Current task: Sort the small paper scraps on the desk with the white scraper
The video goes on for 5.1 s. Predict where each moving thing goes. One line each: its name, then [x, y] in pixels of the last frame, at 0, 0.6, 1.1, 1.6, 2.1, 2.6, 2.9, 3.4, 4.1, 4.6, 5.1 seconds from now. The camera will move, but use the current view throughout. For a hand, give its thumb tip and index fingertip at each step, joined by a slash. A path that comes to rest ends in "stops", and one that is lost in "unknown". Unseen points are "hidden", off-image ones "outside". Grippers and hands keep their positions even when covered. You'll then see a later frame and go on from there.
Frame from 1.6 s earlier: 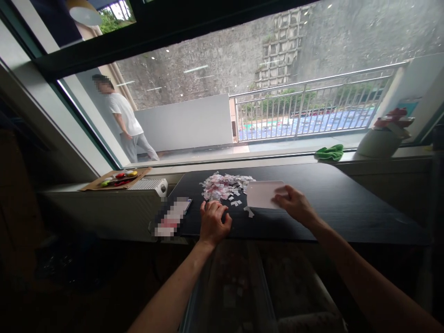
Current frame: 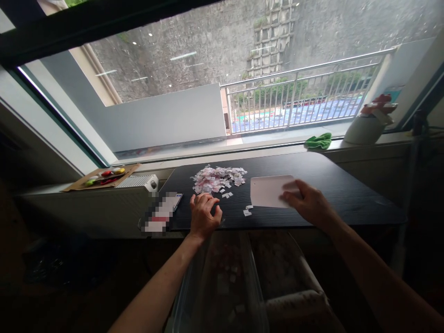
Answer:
white plastic scraper: [271, 191] [273, 199] [284, 197] [292, 195] [288, 193] [289, 192] [288, 192] [285, 196] [274, 202] [274, 203] [287, 201]
small bunch of paper scraps: [248, 211] [248, 211] [262, 213] [259, 212] [255, 215] [253, 215] [253, 215] [253, 215] [252, 221] [254, 223] [251, 218]
left hand: [216, 207]/[220, 203] [236, 210]/[241, 206] [255, 222]/[261, 221] [254, 220]/[258, 217] [255, 209]/[252, 214] [247, 205]/[246, 208] [248, 209]/[256, 210] [225, 215]/[233, 215] [223, 207]/[226, 208] stops
right hand: [282, 194]/[281, 192] [287, 199]/[285, 196] [298, 199]/[298, 199] [306, 199]/[305, 199] [300, 197]/[302, 198] [301, 198]/[303, 199] [300, 197]/[304, 199] [296, 201]/[299, 202] [282, 203]/[280, 198] [282, 203]/[278, 198] [296, 203]/[293, 198]

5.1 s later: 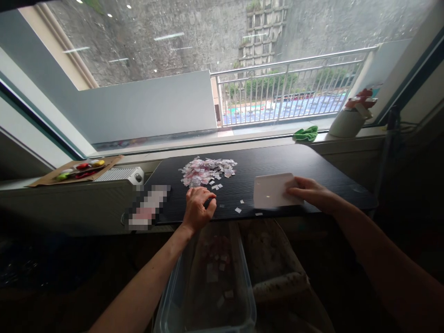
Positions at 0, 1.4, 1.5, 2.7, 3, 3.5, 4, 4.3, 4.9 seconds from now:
white plastic scraper: [275, 191] [263, 198] [265, 194] [238, 197] [245, 178] [239, 176] [257, 184] [258, 192] [264, 189]
right hand: [284, 192]/[281, 187] [273, 197]/[270, 192] [274, 194]/[272, 188] [245, 200]/[245, 196] [251, 183]/[252, 178] [244, 180]/[247, 178] [266, 187]/[266, 184] [266, 192]/[264, 188] [272, 189]/[271, 184]

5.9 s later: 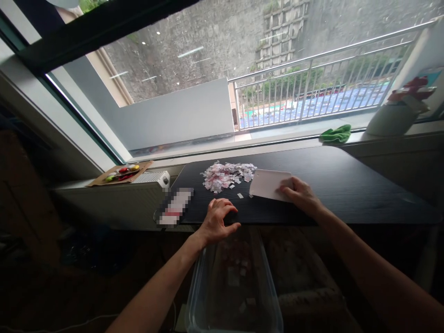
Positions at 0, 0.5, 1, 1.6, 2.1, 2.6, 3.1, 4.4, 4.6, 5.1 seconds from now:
white plastic scraper: [270, 184] [270, 184] [248, 183] [242, 176] [287, 182] [297, 195] [310, 211] [308, 208] [302, 211] [303, 199]
left hand: [236, 224]/[236, 213] [233, 212]/[235, 201] [223, 199]/[226, 199] [223, 199]/[226, 200] [225, 200]/[228, 202] [254, 213]/[258, 209] [273, 227]/[274, 216] [264, 228]/[270, 222] [260, 225]/[266, 219] [234, 205]/[236, 203]
right hand: [281, 188]/[281, 186] [280, 187]/[281, 186] [257, 184]/[261, 181] [251, 177]/[252, 177] [299, 183]/[300, 177] unknown

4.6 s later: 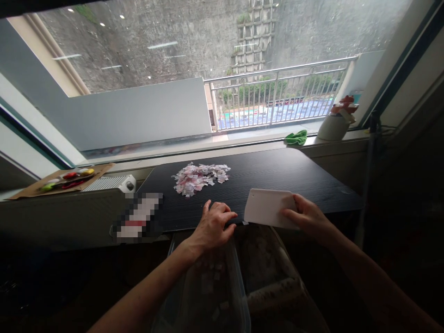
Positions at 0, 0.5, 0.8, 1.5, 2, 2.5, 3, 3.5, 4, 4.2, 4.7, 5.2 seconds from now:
white plastic scraper: [269, 208] [269, 197] [245, 177] [236, 177] [236, 177] [235, 178] [235, 181] [238, 179] [236, 182] [236, 181] [239, 181] [241, 181]
left hand: [232, 225]/[238, 219] [207, 208]/[210, 205] [201, 209]/[204, 205] [196, 207]/[200, 207] [195, 208]/[199, 207] [195, 208]/[199, 206] [195, 208]/[198, 206] [195, 208]/[198, 206] [196, 208]/[199, 206] [197, 207]/[199, 206] [216, 205]/[220, 202] [214, 209]/[218, 206]
right hand: [282, 211]/[281, 205] [279, 199]/[278, 192] [254, 179]/[254, 178] [245, 179]/[246, 178] [243, 180]/[244, 180] [244, 181]/[244, 181] [244, 183]/[244, 183] [248, 181]/[247, 180] [247, 182]/[246, 182] [248, 182]/[247, 181] [250, 181]/[248, 180] [252, 180]/[250, 178]

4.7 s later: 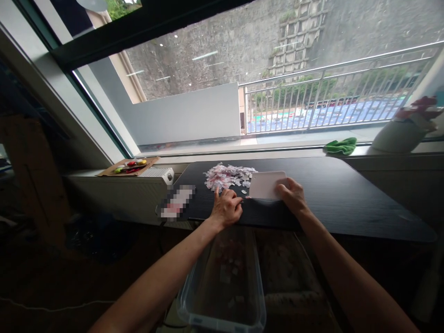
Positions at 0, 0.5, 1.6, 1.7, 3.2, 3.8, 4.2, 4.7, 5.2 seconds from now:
white plastic scraper: [266, 185] [269, 185] [254, 203] [253, 204] [272, 192] [280, 191] [286, 192] [290, 195] [283, 187]
left hand: [241, 204]/[245, 203] [239, 208]/[242, 206] [220, 208]/[223, 205] [221, 207]/[223, 205] [220, 207]/[223, 205] [224, 208]/[227, 206] [252, 209]/[258, 205] [248, 209]/[252, 208] [238, 207]/[242, 204]
right hand: [278, 186]/[277, 185] [281, 186]/[279, 184] [263, 205]/[264, 201] [262, 206]/[264, 204] [281, 193]/[282, 190] [294, 192]/[295, 191] [298, 195]/[300, 194] [303, 197]/[305, 196] [295, 190]/[294, 185]

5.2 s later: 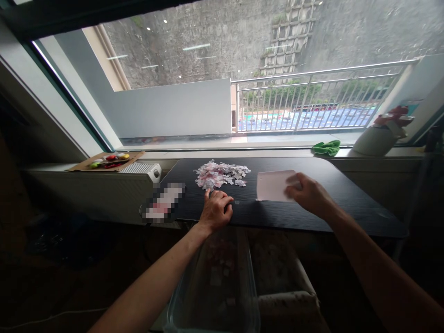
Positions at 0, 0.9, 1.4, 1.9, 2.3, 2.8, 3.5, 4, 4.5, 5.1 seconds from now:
white plastic scraper: [275, 185] [289, 206] [294, 210] [289, 201] [251, 196] [247, 205] [249, 209] [262, 176] [259, 176] [262, 178]
left hand: [230, 206]/[234, 202] [229, 206]/[233, 203] [229, 206]/[232, 203] [229, 206]/[232, 203] [220, 201]/[223, 201] [210, 201]/[213, 200] stops
right hand: [287, 188]/[285, 183] [300, 208]/[298, 203] [304, 213]/[303, 206] [302, 206]/[303, 203] [261, 200]/[263, 197] [255, 208]/[257, 204] [257, 213]/[260, 207] [268, 181]/[271, 178] [266, 181]/[268, 177] [269, 184]/[270, 180]

